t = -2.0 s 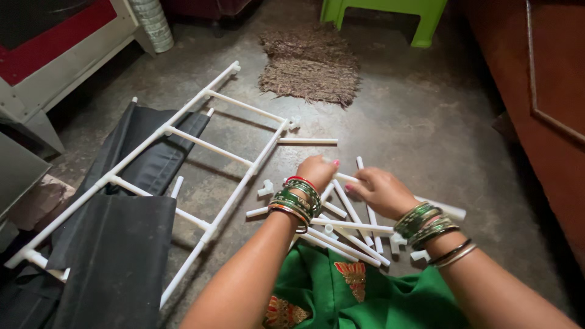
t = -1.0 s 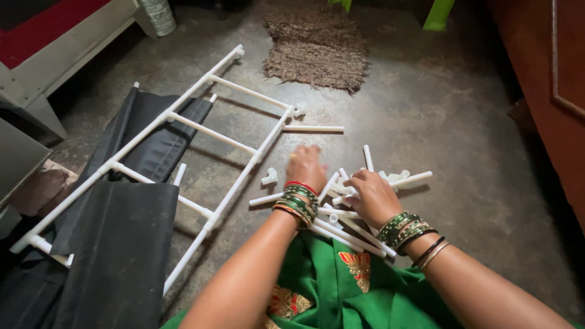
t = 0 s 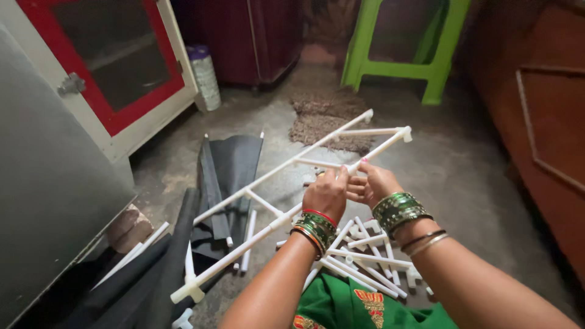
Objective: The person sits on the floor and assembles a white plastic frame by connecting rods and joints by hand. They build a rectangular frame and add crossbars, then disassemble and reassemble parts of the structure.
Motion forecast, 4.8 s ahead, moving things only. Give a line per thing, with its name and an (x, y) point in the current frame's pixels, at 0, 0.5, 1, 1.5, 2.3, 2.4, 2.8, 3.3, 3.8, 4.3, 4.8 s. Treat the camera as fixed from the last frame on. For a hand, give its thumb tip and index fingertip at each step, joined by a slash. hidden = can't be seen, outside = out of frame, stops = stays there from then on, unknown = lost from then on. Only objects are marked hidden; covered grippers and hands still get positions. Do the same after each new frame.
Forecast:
white plastic ladder frame: (297, 183) (339, 208) (375, 195) (341, 182) (319, 162) (310, 159) (311, 119) (340, 141) (367, 126) (418, 149) (452, 179)
white plastic rod: hidden hidden hidden (477, 264) (468, 245) (452, 257) (418, 240) (391, 224) (377, 214) (370, 208) (378, 219)
white plastic rod: hidden hidden hidden (476, 234) (467, 197) (455, 202) (418, 160) (399, 202) (391, 196) (415, 207) (454, 225)
white plastic joint: hidden hidden hidden (514, 283) (522, 263) hidden hidden hidden hidden hidden hidden
white plastic joint: hidden hidden hidden hidden (429, 232) (418, 249) (385, 224) (382, 208) (372, 188) (381, 176) (391, 196)
white plastic joint: hidden hidden hidden hidden (510, 159) (502, 157) (450, 99) (414, 195) (410, 202) (452, 234) (518, 249)
left hand: (340, 181)/(343, 168) (339, 158)/(354, 132) (355, 140)/(395, 120) (351, 156)/(393, 149) (317, 111)/(355, 103) (321, 109)/(351, 100) (328, 106)/(340, 92) (386, 211)/(387, 215) (374, 222)/(374, 225) (373, 232)/(366, 223) (374, 231)/(366, 233)
right hand: (359, 161)/(347, 169) (428, 134)/(405, 137) (580, 170)/outside (509, 177)/(482, 179) (442, 240)/(454, 219) (428, 247)/(436, 245) (405, 233)/(416, 249) (401, 223)/(397, 242) (377, 217)/(371, 221) (367, 199)/(363, 199) (377, 210)/(364, 213)

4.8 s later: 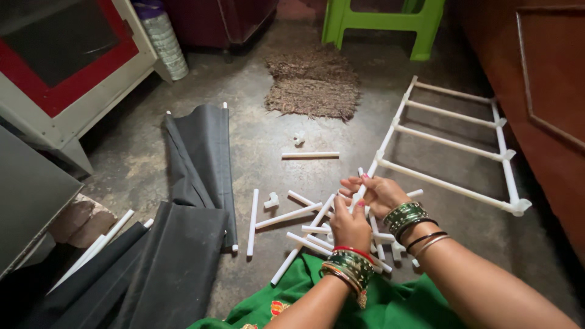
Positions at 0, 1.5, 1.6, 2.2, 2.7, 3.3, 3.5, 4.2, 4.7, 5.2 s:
white plastic ladder frame: (448, 133) (360, 96) (369, 98) (367, 83) (416, 85) (422, 115) (428, 109) (425, 112) (422, 136) (416, 126)
white plastic rod: (365, 185) (344, 165) (344, 164) (341, 161) (337, 161) (343, 145) (341, 138) (337, 152) (365, 175) (370, 185)
white plastic rod: (448, 186) hidden hidden (383, 90) (420, 110) (422, 146) (431, 133) (423, 146) (436, 176) (431, 169)
white plastic joint: hidden (334, 182) (335, 180) (331, 178) (328, 177) (332, 158) (329, 148) (345, 177) (356, 198) (370, 215)
white plastic joint: (379, 158) (348, 143) (350, 141) (341, 144) (347, 137) (355, 128) (355, 121) (350, 132) (371, 151) (369, 155)
white plastic joint: (519, 207) hidden hidden hidden (494, 73) (497, 162) (510, 138) (501, 155) (505, 193) (500, 177)
left hand: (360, 198)/(352, 200) (317, 171)/(321, 179) (321, 172)/(316, 169) (339, 176)/(334, 172) (310, 164)/(321, 173) (328, 167)/(324, 154) (325, 154)/(320, 144) (315, 153)/(314, 160) (339, 168)/(339, 175) (373, 164)/(380, 173)
right hand: (365, 175)/(351, 179) (342, 152)/(345, 154) (343, 152)/(344, 153) (343, 147)/(342, 158) (347, 142)/(343, 154) (354, 129)/(354, 140) (350, 122)/(353, 133) (343, 134)/(340, 142) (347, 182)/(346, 186) (362, 205)/(361, 210)

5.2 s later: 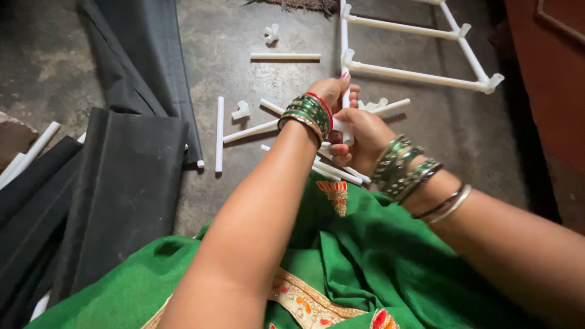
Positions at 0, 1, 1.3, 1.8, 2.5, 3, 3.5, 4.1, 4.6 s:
white plastic ladder frame: (407, 20) outside outside outside outside (249, 0) (262, 13) (258, 5) (242, 8)
white plastic rod: (346, 99) (398, 44) (337, 96) (256, 102) (317, 108) (321, 110) (316, 117) (318, 118) (333, 127)
white plastic rod: (416, 78) (440, 16) outside (286, 41) (340, 48) (338, 71) (347, 62) (342, 68) (331, 72)
white plastic joint: (344, 130) (427, 82) hidden hidden hidden hidden hidden hidden hidden
white plastic joint: (347, 60) outside (296, 24) (227, 55) (289, 84) (302, 84) (299, 86) (296, 88) (294, 82)
white plastic joint: (491, 84) (503, 21) outside (342, 16) (387, 6) (371, 55) (395, 21) (386, 40) (365, 54)
left hand: (349, 76)/(356, 88) outside/(388, 11) (314, 58)/(325, 66) (235, 55)/(242, 67) (297, 77)/(296, 85) (263, 61)/(280, 67) (275, 79)/(281, 80) (267, 65)/(282, 73) (262, 62)/(278, 71)
right hand: (336, 119)/(334, 125) (425, 73)/(425, 86) (348, 120)/(350, 130) (365, 94)/(368, 104) (328, 114)/(326, 137) (322, 114)/(317, 125) (319, 125)/(330, 127) (317, 118)/(316, 133) (329, 116)/(321, 133)

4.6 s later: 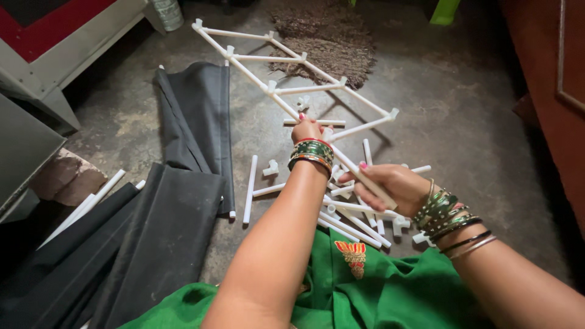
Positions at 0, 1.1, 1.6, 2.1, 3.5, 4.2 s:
white plastic ladder frame: (288, 76) (286, 72) (280, 69) (282, 73) (282, 78) (299, 85)
white plastic rod: (362, 176) (354, 166) (360, 152) (359, 160) hidden hidden
white plastic rod: (361, 128) (362, 118) (364, 102) (359, 121) (364, 131) (387, 124)
white plastic joint: (327, 135) (326, 134) (326, 126) (330, 132) (337, 146) (329, 162)
white plastic joint: (393, 114) (396, 97) (399, 71) (388, 104) (391, 113) (424, 92)
left hand: (300, 114)/(314, 122) (300, 115)/(312, 120) (299, 111)/(308, 117) (301, 111)/(312, 117) (309, 131)/(319, 132) (297, 123)/(310, 138)
right hand: (358, 169)/(350, 183) (352, 172)/(362, 187) (363, 168)/(377, 169) (364, 167)/(368, 177) (356, 138)/(345, 153) (356, 134)/(343, 147)

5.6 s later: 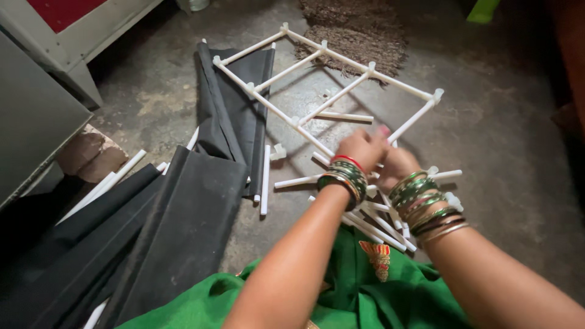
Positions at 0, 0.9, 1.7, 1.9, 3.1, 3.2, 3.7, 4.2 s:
white plastic ladder frame: (315, 84) (335, 68) (315, 82) (318, 80) (322, 90) (330, 82) (311, 76) (315, 81)
white plastic rod: (405, 126) (432, 109) (381, 139) (364, 147) (365, 165) (352, 165) (390, 197) (390, 197)
white plastic joint: (437, 96) (468, 80) (432, 118) (417, 136) hidden hidden (401, 149) hidden
left hand: (384, 134)/(370, 146) (371, 146)/(362, 149) (343, 150)/(346, 147) (319, 157)/(323, 153) (394, 158)/(382, 152) (381, 142)/(374, 145) (381, 120)/(383, 133) (385, 122)/(390, 129)
right hand: (383, 139)/(369, 147) (425, 108)/(424, 112) (438, 136)/(424, 148) (430, 127)/(416, 138) (434, 130)/(427, 133) (445, 132)/(438, 134) (395, 137)/(390, 139) (388, 143)/(386, 146)

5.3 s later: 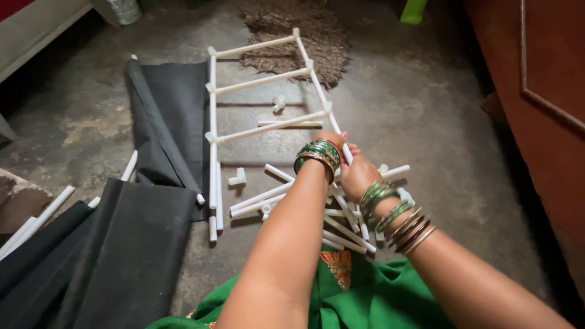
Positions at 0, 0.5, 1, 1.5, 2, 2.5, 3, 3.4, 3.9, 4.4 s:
white plastic ladder frame: (265, 94) (269, 92) (261, 94) (248, 94) (243, 99) (241, 96) (257, 101) (252, 108) (245, 110) (247, 112)
white plastic joint: hidden hidden (352, 180) (352, 172) (344, 173) (340, 173) hidden hidden hidden hidden
left hand: (344, 133)/(347, 139) (341, 134)/(344, 138) (337, 135)/(341, 139) (328, 132)/(338, 143) (330, 129)/(331, 132) (325, 131)/(328, 133) (350, 137)/(345, 148) (318, 120)/(309, 116) (321, 126)/(314, 126) (324, 129)/(316, 132)
right hand: (342, 165)/(345, 158) (343, 179)/(355, 180) (340, 175)/(336, 181) (350, 159)/(335, 165) (339, 181)/(352, 164) (342, 180)/(352, 166) (357, 147)/(346, 159) (345, 147)/(336, 157) (331, 146)/(338, 154) (337, 146)/(329, 159)

